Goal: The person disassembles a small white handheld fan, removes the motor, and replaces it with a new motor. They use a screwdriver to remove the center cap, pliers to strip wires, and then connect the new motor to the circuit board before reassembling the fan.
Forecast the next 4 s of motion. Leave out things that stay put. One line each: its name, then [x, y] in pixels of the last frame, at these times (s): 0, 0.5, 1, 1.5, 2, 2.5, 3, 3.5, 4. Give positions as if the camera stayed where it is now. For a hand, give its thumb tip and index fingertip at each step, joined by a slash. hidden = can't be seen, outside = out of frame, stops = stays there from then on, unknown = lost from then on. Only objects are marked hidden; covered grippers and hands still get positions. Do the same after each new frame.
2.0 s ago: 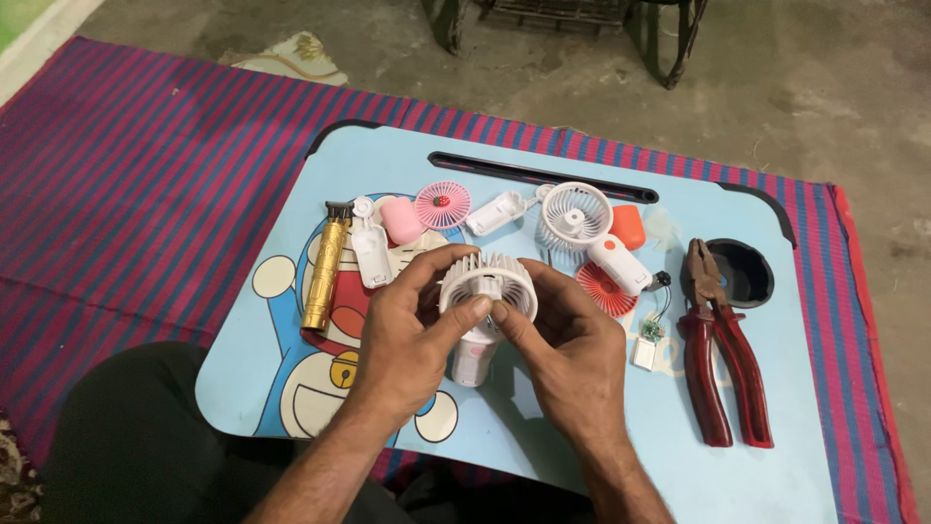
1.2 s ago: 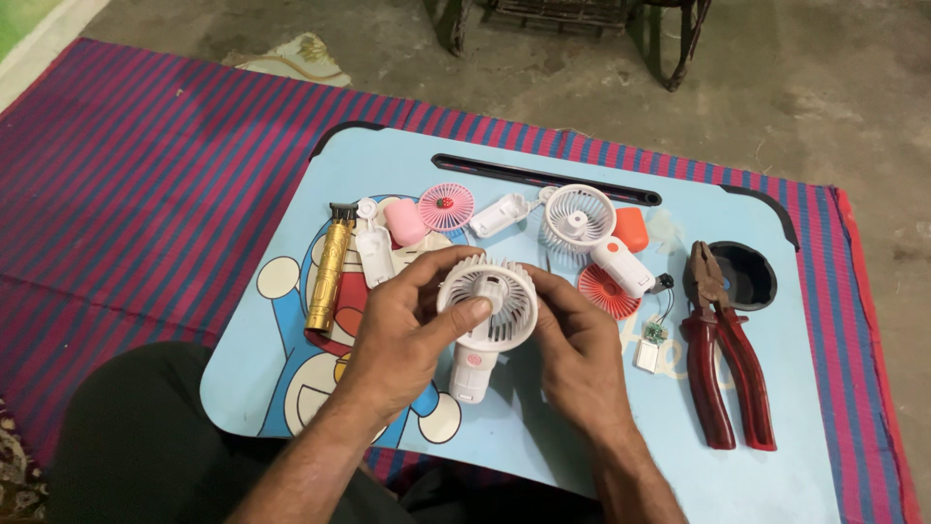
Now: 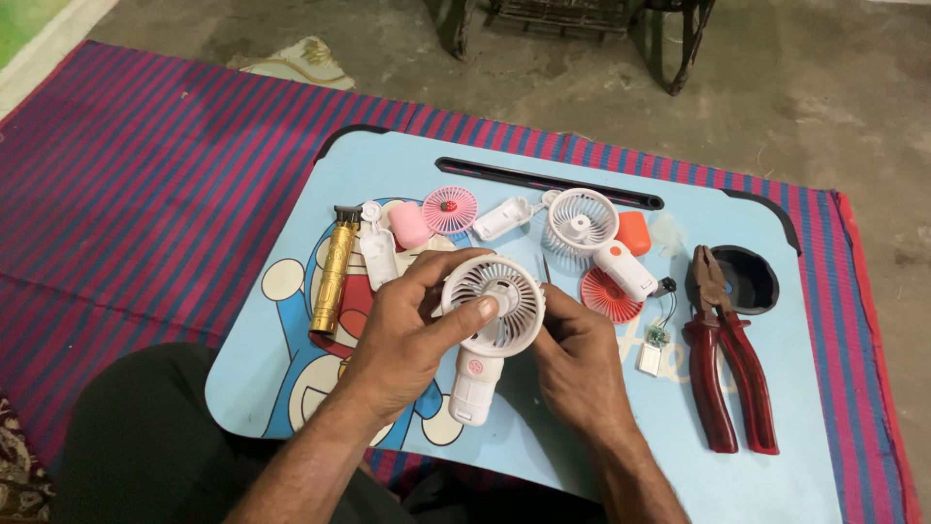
white handheld fan housing with pink button: [489, 323] [490, 320] [491, 317] [478, 307] [471, 299] [475, 296] [478, 298] [473, 298] [467, 294]
left hand: [492, 306]/[493, 262] [486, 303]/[492, 261] [482, 294]/[490, 258] [466, 282]/[455, 274] [462, 280]/[462, 265] [460, 283]/[470, 275] [464, 298]/[476, 274] [462, 287]/[460, 240] [454, 280]/[462, 247]
right hand: [515, 314]/[502, 300] [515, 311]/[504, 300] [518, 308]/[499, 291] [514, 311]/[505, 274] [504, 307]/[507, 261] [481, 331]/[513, 250] [501, 318]/[522, 251] [510, 314]/[509, 257] [598, 306]/[609, 294]

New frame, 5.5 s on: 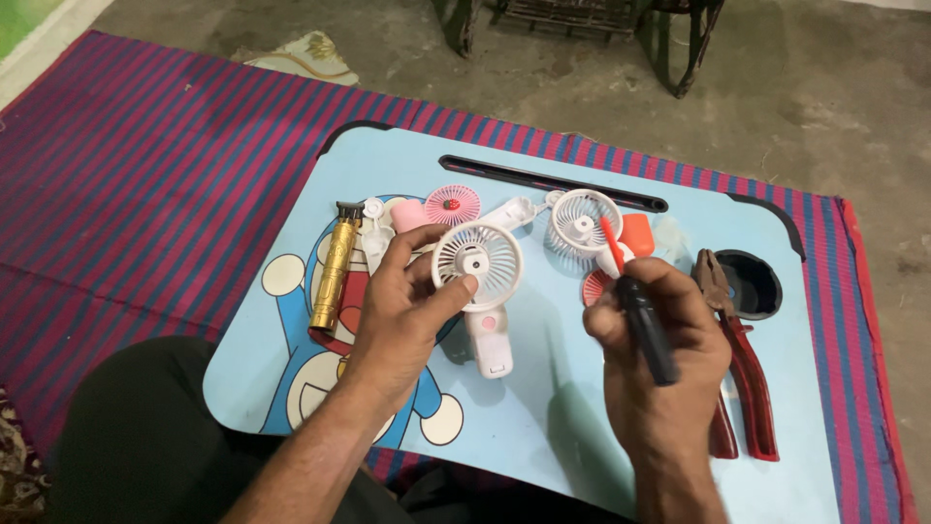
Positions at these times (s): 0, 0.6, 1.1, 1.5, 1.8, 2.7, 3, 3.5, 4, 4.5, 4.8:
white handheld fan housing with pink button: [482, 285] [488, 294] [488, 293] [490, 293] [490, 292] [499, 281] stops
red and black screwdriver: [630, 291] [613, 343] [587, 356] [582, 350] [579, 346] [584, 331] [583, 328] stops
left hand: [471, 284]/[452, 233] [483, 289]/[467, 235] [484, 290]/[465, 235] [482, 286]/[464, 233] [484, 284]/[467, 231] [493, 272]/[483, 221] stops
right hand: [599, 314]/[626, 267] [576, 307]/[577, 297] [540, 317]/[549, 297] [532, 316]/[539, 299] [528, 312]/[539, 295] [537, 299]/[548, 276] stops

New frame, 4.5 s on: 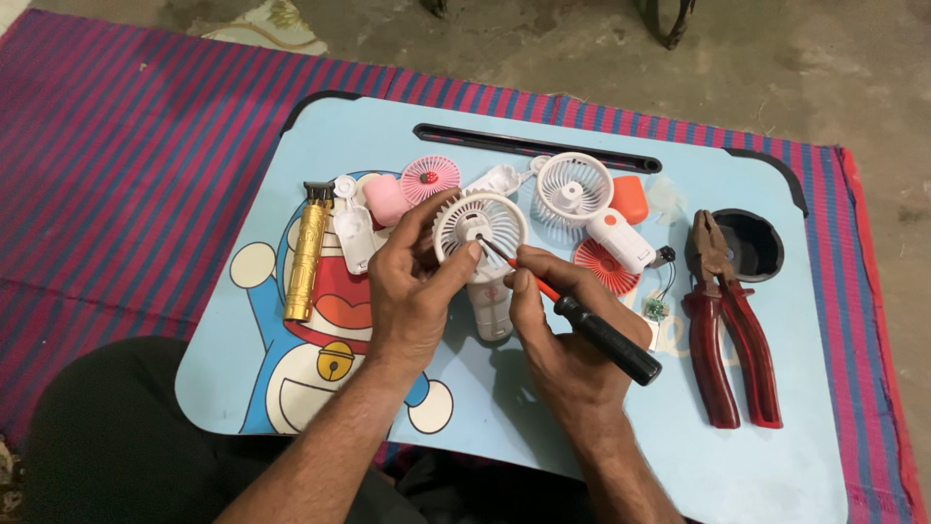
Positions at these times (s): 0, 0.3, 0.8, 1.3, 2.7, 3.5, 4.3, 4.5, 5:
white handheld fan housing with pink button: [484, 256] [484, 256] [483, 257] [483, 259] [471, 264] [466, 267] [466, 274] [463, 273] [456, 272]
red and black screwdriver: [567, 307] [565, 306] [565, 307] [559, 310] [546, 276] [509, 243] stops
left hand: [473, 249]/[456, 197] [473, 248]/[456, 196] [473, 248]/[456, 196] [473, 249]/[458, 198] [458, 253]/[448, 204] [452, 258]/[447, 204] [450, 263]/[461, 216] [450, 262]/[462, 222] [438, 255]/[456, 222]
right hand: [518, 275]/[531, 252] [517, 276]/[530, 253] [516, 276]/[529, 256] [511, 276]/[525, 257] [556, 296]/[565, 281] [531, 282]/[544, 245] [487, 289]/[498, 229] [486, 290]/[492, 232] [486, 286]/[478, 256]

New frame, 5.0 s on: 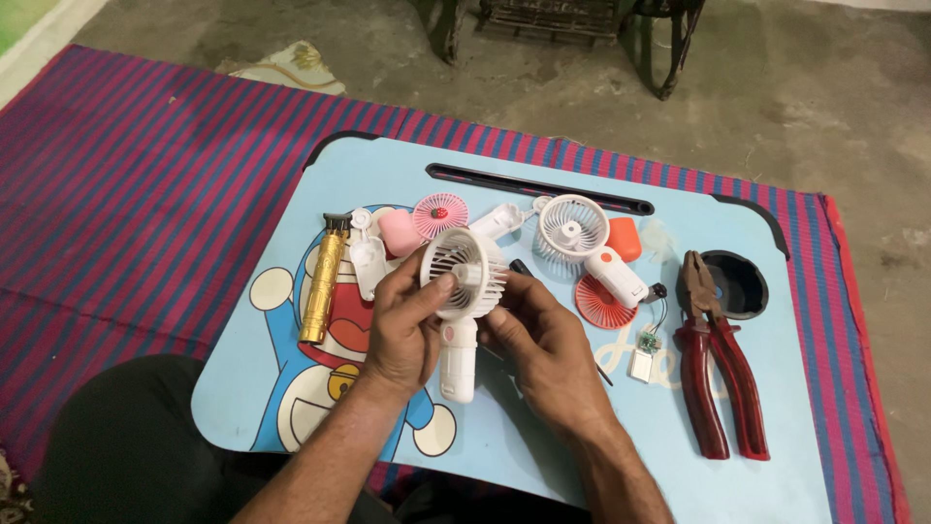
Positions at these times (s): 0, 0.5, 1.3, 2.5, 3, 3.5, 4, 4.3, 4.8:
white handheld fan housing with pink button: [461, 295] [456, 295] [432, 287] [442, 318] [431, 309] [430, 316] [403, 311] [402, 300] [401, 298]
left hand: [445, 279]/[463, 248] [441, 269]/[465, 250] [411, 258]/[443, 241] [442, 294]/[425, 262] [439, 303]/[407, 256] [453, 343]/[415, 284] [427, 335]/[385, 291] [425, 318]/[384, 271] [430, 318]/[382, 261]
right hand: [490, 310]/[482, 281] [490, 312]/[484, 286] [515, 293]/[504, 274] [529, 287]/[518, 271] stops

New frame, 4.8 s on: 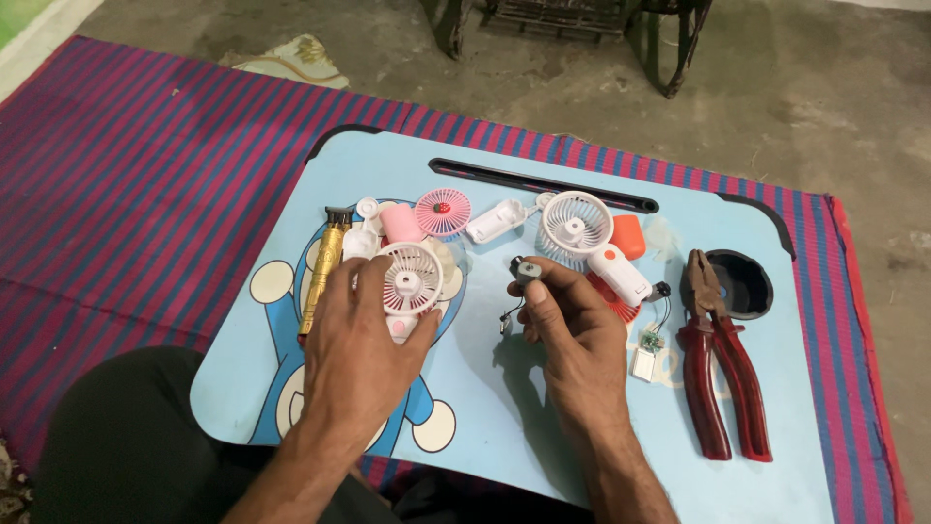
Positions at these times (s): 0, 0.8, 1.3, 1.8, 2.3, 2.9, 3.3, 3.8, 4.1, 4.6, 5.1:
small motor wired to circuit board and battery: [528, 274] [531, 271] [530, 270] [529, 272] [527, 277] [524, 285] [520, 284] [522, 284] [525, 285] [531, 287] [552, 283]
left hand: [435, 312]/[389, 255] [474, 300]/[451, 251] [474, 310]/[453, 258] [467, 271]/[461, 239] [523, 322]/[502, 266] [519, 317]/[511, 285] [513, 313]/[509, 279] [512, 313]/[517, 280] [511, 310]/[521, 281] [513, 343]/[516, 262] [488, 344]/[499, 279]
right hand: [532, 288]/[524, 268] [535, 285]/[527, 266] [534, 285]/[526, 264] [531, 287]/[525, 268] [532, 295]/[530, 272] [532, 305]/[528, 281] [544, 303]/[526, 276] [533, 304]/[522, 264] [525, 311]/[525, 268] [529, 314]/[533, 271] [552, 306]/[553, 263]

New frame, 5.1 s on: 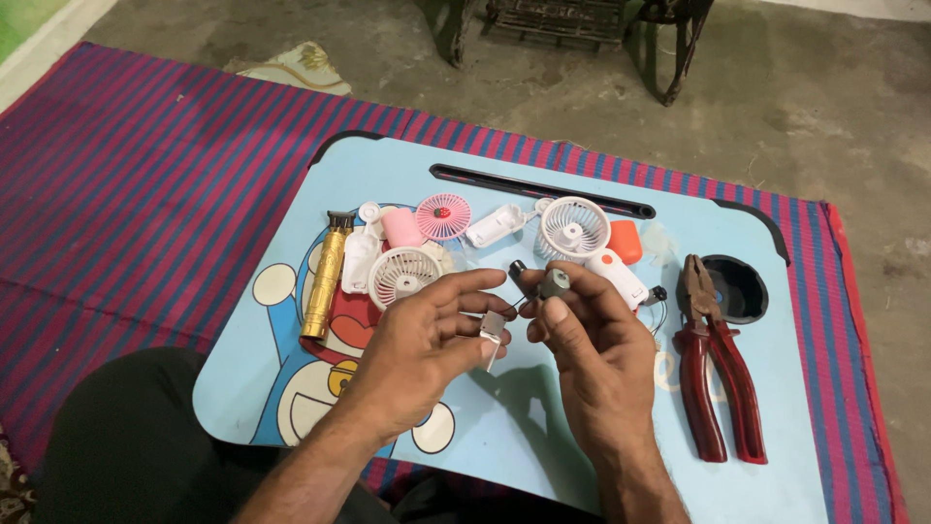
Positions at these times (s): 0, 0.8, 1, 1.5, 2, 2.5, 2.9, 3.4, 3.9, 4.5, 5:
small motor wired to circuit board and battery: [551, 287] [559, 288] [561, 287] [566, 290] [577, 294] [564, 292] [566, 293] [564, 292] [562, 291] [557, 292] [612, 280]
left hand: [488, 347]/[499, 282] [480, 345]/[478, 303] [475, 339]/[474, 300] [477, 338]/[467, 297] [475, 331]/[481, 307] [461, 312]/[480, 294] [458, 315]/[480, 293] [452, 316]/[477, 290] [456, 317]/[477, 283] [471, 320]/[479, 300] [509, 336]/[519, 307]
right hand: [552, 309]/[552, 267] [563, 308]/[571, 259] [568, 306]/[570, 260] [571, 308]/[572, 266] [576, 305]/[591, 266] [575, 301]/[569, 267] [575, 302]/[569, 267] [563, 308]/[582, 271] [564, 309]/[580, 267] [552, 314]/[560, 271] [616, 304]/[643, 250]

